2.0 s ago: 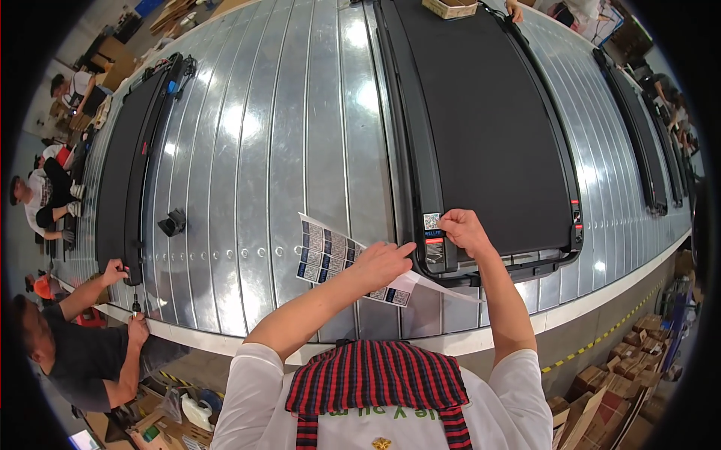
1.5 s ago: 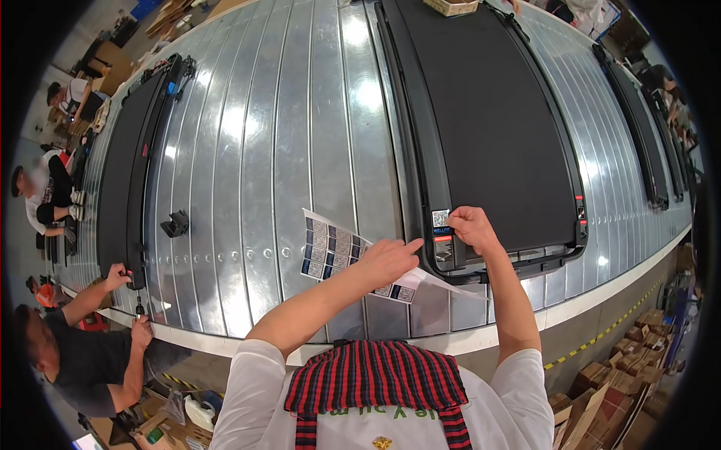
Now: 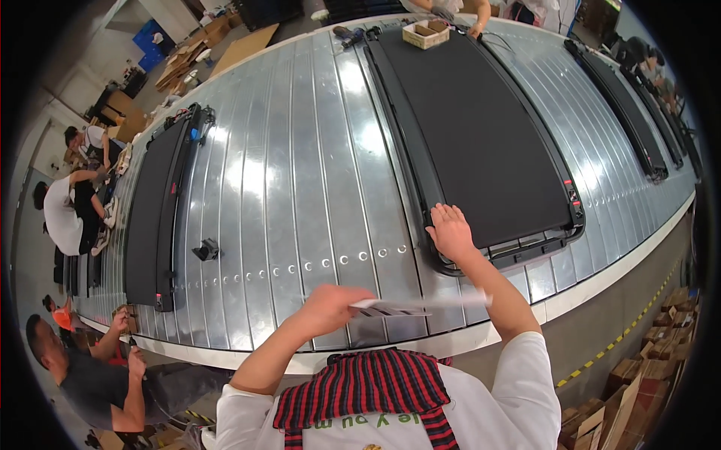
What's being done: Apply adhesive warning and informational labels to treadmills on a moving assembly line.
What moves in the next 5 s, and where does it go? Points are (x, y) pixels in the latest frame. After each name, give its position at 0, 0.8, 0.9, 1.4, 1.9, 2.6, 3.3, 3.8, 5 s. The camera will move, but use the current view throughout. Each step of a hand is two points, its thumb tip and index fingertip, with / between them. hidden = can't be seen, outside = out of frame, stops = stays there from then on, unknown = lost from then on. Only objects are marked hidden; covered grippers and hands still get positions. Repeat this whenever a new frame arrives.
sheet of blue QR code labels: (389, 307) (350, 325) (358, 326) (400, 302) (444, 263) (442, 245) (409, 267) (430, 272) (368, 322)
white label backing strip: (439, 301) (294, 266) (305, 267) (340, 238) (404, 215) (439, 194) (409, 214) (420, 225) (368, 240)
red and black warning sticker: hidden (324, 331) (331, 333) (379, 320) (443, 294) (473, 269) hidden hidden hidden
left hand: (356, 309)/(366, 299) (298, 308)/(300, 287) (306, 312)/(308, 290) (352, 298)/(347, 275) (423, 277)/(411, 260) (456, 257)/(455, 249) (427, 281)/(425, 272) (445, 289)/(441, 281) (380, 269)/(375, 263)
right hand: (430, 230)/(436, 215) (371, 321)/(364, 320) (377, 324)/(370, 323) (435, 295)/(434, 285) (451, 289)/(448, 279) (474, 280)/(480, 268) (437, 291)/(434, 283) (457, 296)/(451, 292) (377, 296)/(374, 293)

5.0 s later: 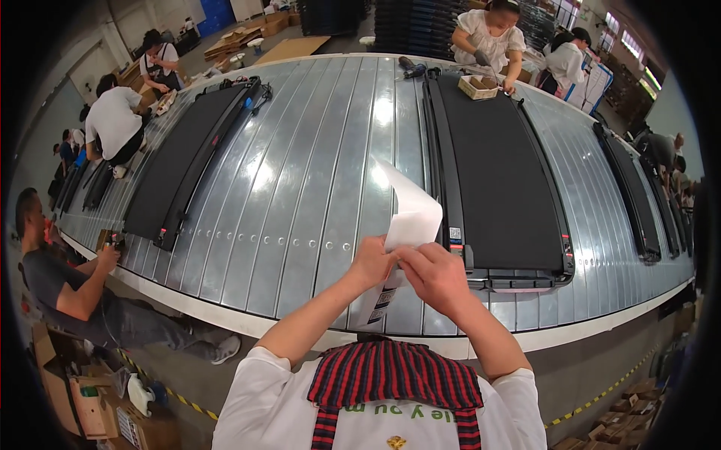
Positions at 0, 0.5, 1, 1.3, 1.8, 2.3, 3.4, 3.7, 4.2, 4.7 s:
sheet of blue QR code labels: (383, 295) (373, 312) (373, 322) (299, 366) (225, 404) (144, 403) (96, 396) (93, 394) (100, 393) (103, 376)
white label backing strip: (410, 219) (382, 241) (325, 258) (258, 322) (215, 421) (177, 430) outside outside outside outside
red and black warning sticker: hidden (491, 209) (378, 260) (283, 312) hidden hidden (83, 381) (80, 380) (90, 380) (95, 364)
left hand: (409, 249)/(402, 246) (381, 265)/(380, 254) (338, 329)/(336, 321) (276, 382)/(276, 376) outside/(230, 447) outside outside outside (124, 436)/(125, 437) (143, 421)/(142, 425)
right hand: (409, 262)/(409, 257) (462, 256)/(486, 220) (394, 291)/(388, 282) (309, 345)/(302, 331) (218, 387)/(200, 378) (143, 394)/(133, 393) (90, 388)/(88, 384) (86, 386)/(84, 382) (93, 385)/(91, 380) (96, 367)/(95, 364)

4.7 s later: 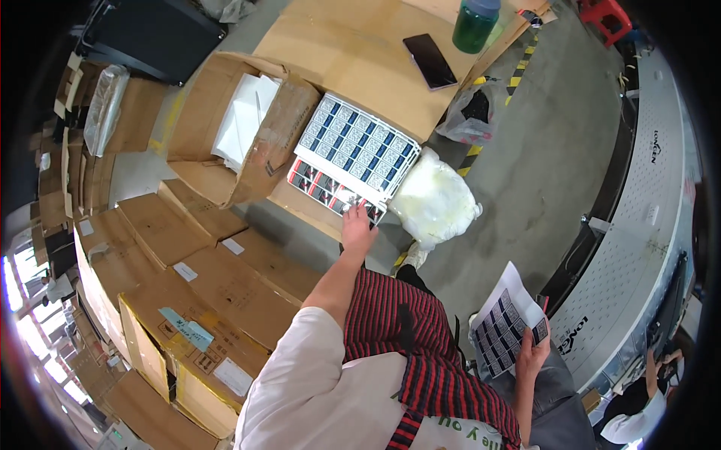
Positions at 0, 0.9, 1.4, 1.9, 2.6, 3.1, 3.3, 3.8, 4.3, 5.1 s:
sheet of blue QR code labels: (506, 322) (502, 355) outside outside outside outside outside outside outside outside
red and black warning sticker: (544, 303) (534, 332) outside outside outside outside outside outside outside outside
strip of red and black warning labels: (332, 192) (508, 304) outside outside outside outside outside outside outside outside
left hand: (374, 229)/(361, 209) (442, 370)/(449, 367) outside outside outside outside outside outside outside outside
right hand: (531, 331)/(542, 315) (494, 361)/(511, 344) outside outside outside outside outside outside outside outside

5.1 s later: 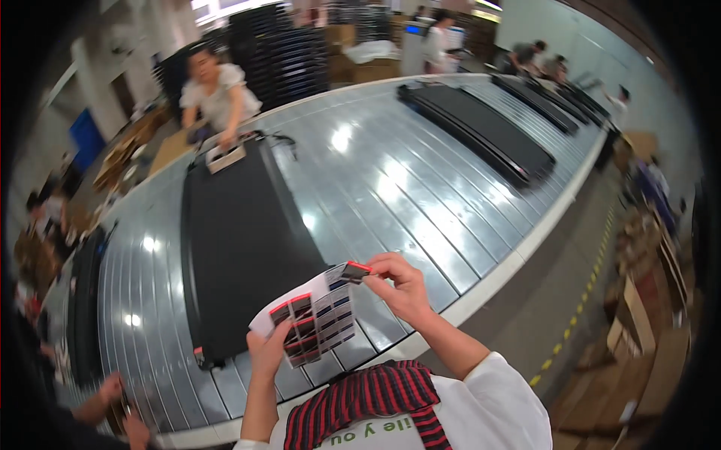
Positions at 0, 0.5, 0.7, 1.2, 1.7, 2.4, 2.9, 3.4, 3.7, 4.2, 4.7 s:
sheet of blue QR code labels: (323, 310) (331, 326) (325, 334) (382, 351) (337, 340) (322, 340) stops
red and black warning sticker: (355, 272) (378, 289) (384, 281) (417, 283) (384, 275) (336, 274) stops
strip of red and black warning labels: (297, 330) (312, 331) (309, 339) (326, 336) (341, 333) (291, 332) (290, 330) (288, 329) (287, 328) stops
left hand: (291, 320)/(289, 312) (306, 334)/(307, 324) (314, 343)/(316, 336) (345, 360)/(354, 348) (331, 336)/(334, 330) (324, 320)/(325, 316) stops
right hand: (370, 281)/(371, 274) (391, 289)/(393, 289) (395, 282)/(396, 281) (426, 289)/(426, 288) (394, 270)/(393, 273) (340, 272)/(343, 272) stops

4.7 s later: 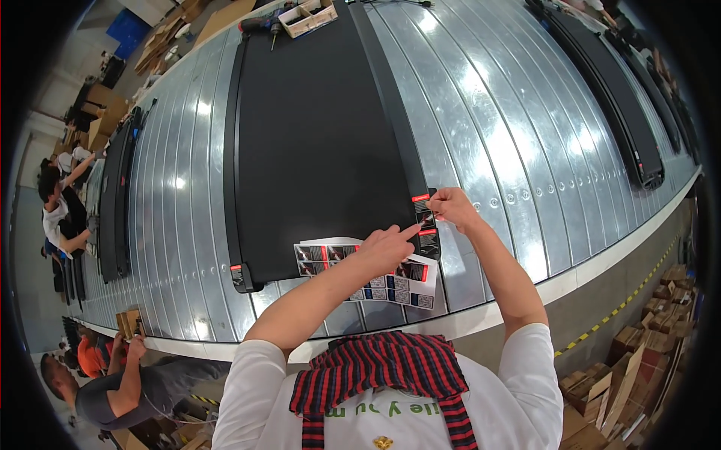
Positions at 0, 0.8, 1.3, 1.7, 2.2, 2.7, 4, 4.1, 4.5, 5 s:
sheet of blue QR code labels: (381, 287) (375, 268) (325, 321) (272, 335) (287, 294) (298, 314) (208, 331) (212, 339) (220, 308) (202, 292)
strip of red and black warning labels: (347, 260) (342, 268) (285, 323) (257, 338) (315, 300) (323, 287) (236, 349) (241, 342) (256, 320) (212, 324)
QR code sticker: hidden hidden (320, 272) (255, 287) (301, 279) (320, 306) (245, 332) (252, 324) (233, 257) (217, 254)
left hand: (395, 260)/(399, 257) (349, 252)/(351, 246) (253, 294)/(257, 278) (225, 298)/(224, 284) (296, 311)/(301, 300) (296, 290)/(299, 282) (202, 341)/(163, 275) (198, 344)/(184, 282) (194, 291)/(208, 279) (177, 297)/(198, 285)
right hand: (426, 204)/(430, 208) (430, 179)/(439, 179) (325, 284)/(319, 280) (262, 300)/(269, 297) (300, 294)/(305, 295) (317, 321)/(322, 314) (240, 347)/(239, 331) (243, 337)/(244, 321) (262, 312)/(264, 298) (212, 315)/(214, 308)

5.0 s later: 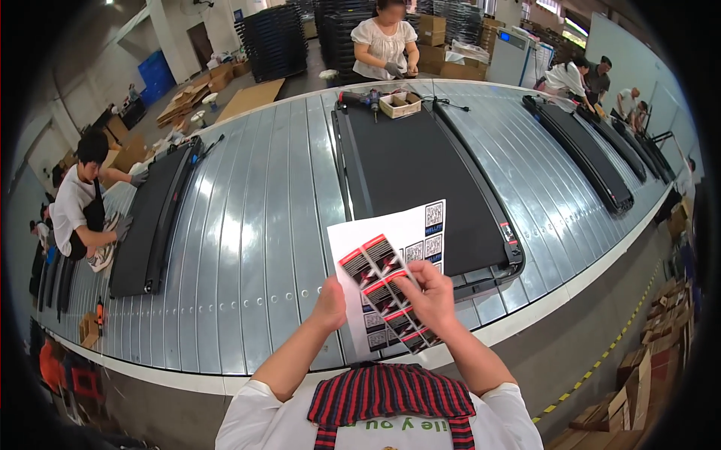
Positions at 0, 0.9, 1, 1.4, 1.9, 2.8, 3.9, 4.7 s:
sheet of blue QR code labels: (383, 264) (359, 313) (355, 320) (345, 328) (330, 335) (293, 357) (302, 283) (328, 338)
strip of red and black warning labels: (390, 295) (340, 331) (328, 332) (319, 339) (296, 343) hidden (291, 336) (299, 333)
QR code sticker: (434, 217) (376, 257) (361, 268) (357, 290) (333, 295) hidden (279, 315) (396, 257)
left hand: (347, 270)/(367, 264) (334, 315)/(356, 288) (326, 321)/(355, 292) (322, 341)/(329, 345) (306, 357)/(313, 361) (273, 370)/(274, 371) (297, 304)/(305, 300) (323, 314)/(325, 308)
right hand: (397, 281)/(401, 274) (379, 280)/(389, 261) (369, 295)/(376, 273) (358, 309)/(361, 286) (341, 325)/(343, 304) (311, 334)/(305, 331) (302, 308)/(293, 300) (405, 259)/(406, 263)

